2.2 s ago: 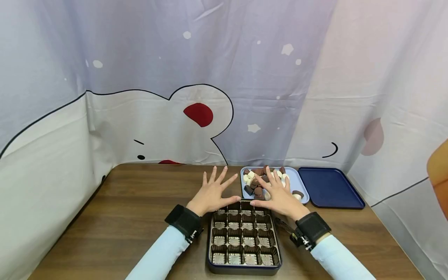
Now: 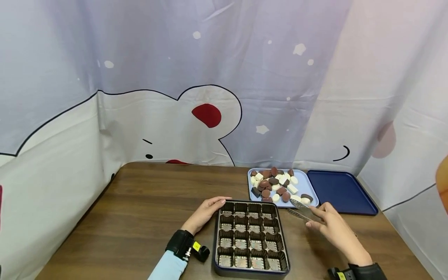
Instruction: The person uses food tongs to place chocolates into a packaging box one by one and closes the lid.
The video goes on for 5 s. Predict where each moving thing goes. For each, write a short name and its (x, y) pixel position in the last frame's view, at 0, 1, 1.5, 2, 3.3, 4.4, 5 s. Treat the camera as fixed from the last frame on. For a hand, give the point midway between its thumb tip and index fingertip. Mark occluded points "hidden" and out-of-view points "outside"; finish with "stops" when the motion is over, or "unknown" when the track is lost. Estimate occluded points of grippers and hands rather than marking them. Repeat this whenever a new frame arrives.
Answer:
metal food tongs: (315, 217) (330, 207) (331, 207) (313, 198) (254, 208) (326, 204) (319, 205)
round white chocolate: (305, 201) (305, 201) (307, 200) (286, 189) (228, 212) stops
right hand: (311, 216) (326, 209) (327, 207) (306, 197) (247, 205) (318, 204) (314, 205)

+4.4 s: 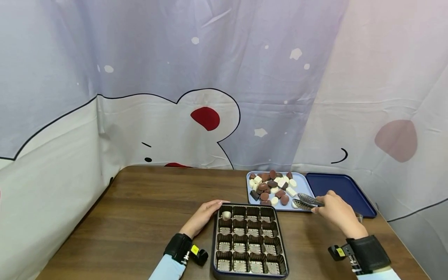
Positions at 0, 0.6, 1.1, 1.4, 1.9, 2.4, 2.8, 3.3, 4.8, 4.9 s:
metal food tongs: (322, 206) (317, 208) (312, 200) (297, 197) (272, 206) (261, 210) (260, 209) (293, 191) (314, 200) (310, 199)
oval white chocolate: (295, 204) (296, 202) (291, 193) (275, 190) (249, 203) (240, 212) (240, 217) stops
oval dark chocolate: (305, 200) (305, 200) (305, 200) (305, 200) (305, 200) (305, 200) (305, 200) hidden (293, 193) (288, 190)
right hand: (317, 207) (312, 208) (306, 200) (291, 197) (265, 205) (255, 211) (256, 207) (287, 190) (309, 200) (303, 199)

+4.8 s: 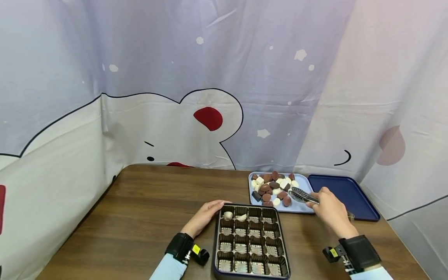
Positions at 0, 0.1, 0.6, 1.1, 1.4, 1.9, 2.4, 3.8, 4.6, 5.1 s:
metal food tongs: (316, 202) (312, 201) (285, 206) (278, 215) (278, 214) (304, 196) (311, 208) (309, 203) (294, 218) (299, 209)
oval dark chocolate: (295, 194) (290, 191) (261, 200) (254, 213) (254, 218) stops
oval brown chocolate: (287, 201) (287, 201) (287, 201) (287, 201) (287, 201) (287, 201) (287, 201) (287, 190) (270, 209) (268, 218)
right hand: (311, 202) (305, 201) (281, 205) (272, 214) (273, 212) (298, 195) (307, 207) (303, 202) (288, 215) (293, 208)

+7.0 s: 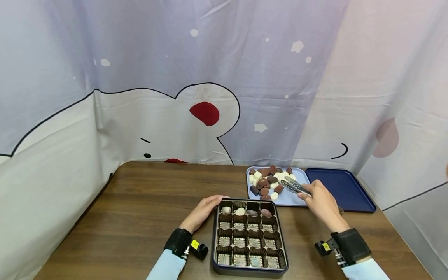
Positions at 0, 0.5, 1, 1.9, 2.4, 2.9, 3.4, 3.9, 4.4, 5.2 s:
metal food tongs: (307, 193) (275, 202) (257, 216) (274, 198) (300, 197) (299, 201) (295, 200) (294, 201) (294, 195) (265, 218)
rectangular white chocolate: (284, 184) (249, 196) (230, 218) (223, 224) stops
teardrop white chocolate: (274, 195) (274, 195) (274, 195) (274, 195) (274, 195) (274, 195) (273, 194) (273, 193) (270, 186) (240, 216)
right hand: (303, 191) (271, 200) (251, 218) (268, 197) (296, 197) (295, 200) (290, 199) (290, 200) (288, 193) (259, 218)

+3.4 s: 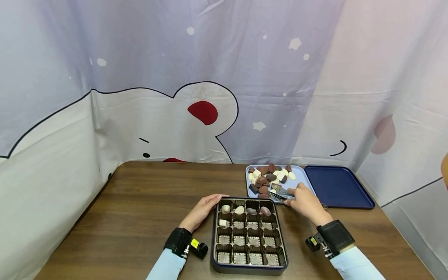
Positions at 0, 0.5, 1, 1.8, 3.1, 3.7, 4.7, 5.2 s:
metal food tongs: (294, 198) (293, 199) (292, 193) (264, 217) (300, 186) (300, 195) (293, 196) (287, 215)
teardrop white chocolate: (272, 192) (272, 191) (269, 184) (239, 215) (239, 225) stops
rectangular brown chocolate: (276, 187) (276, 187) (276, 187) (276, 187) (276, 187) (275, 187) (263, 185) (257, 214)
right hand: (289, 197) (289, 198) (287, 191) (258, 216) (295, 185) (295, 195) (287, 194) (283, 215)

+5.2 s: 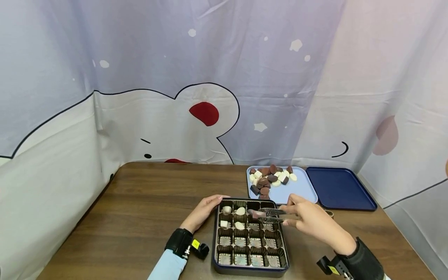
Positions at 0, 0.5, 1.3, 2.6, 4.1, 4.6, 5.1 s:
metal food tongs: (288, 216) (286, 211) (298, 195) (297, 200) (301, 216) (298, 218) (298, 198)
rectangular brown chocolate: (258, 215) (254, 226) stops
square brown chocolate: (264, 197) (264, 197) (264, 197) (271, 195) (271, 217) (267, 223) (267, 223)
right hand: (284, 217) (283, 211) (292, 195) (292, 202) (297, 215) (294, 218) (294, 197)

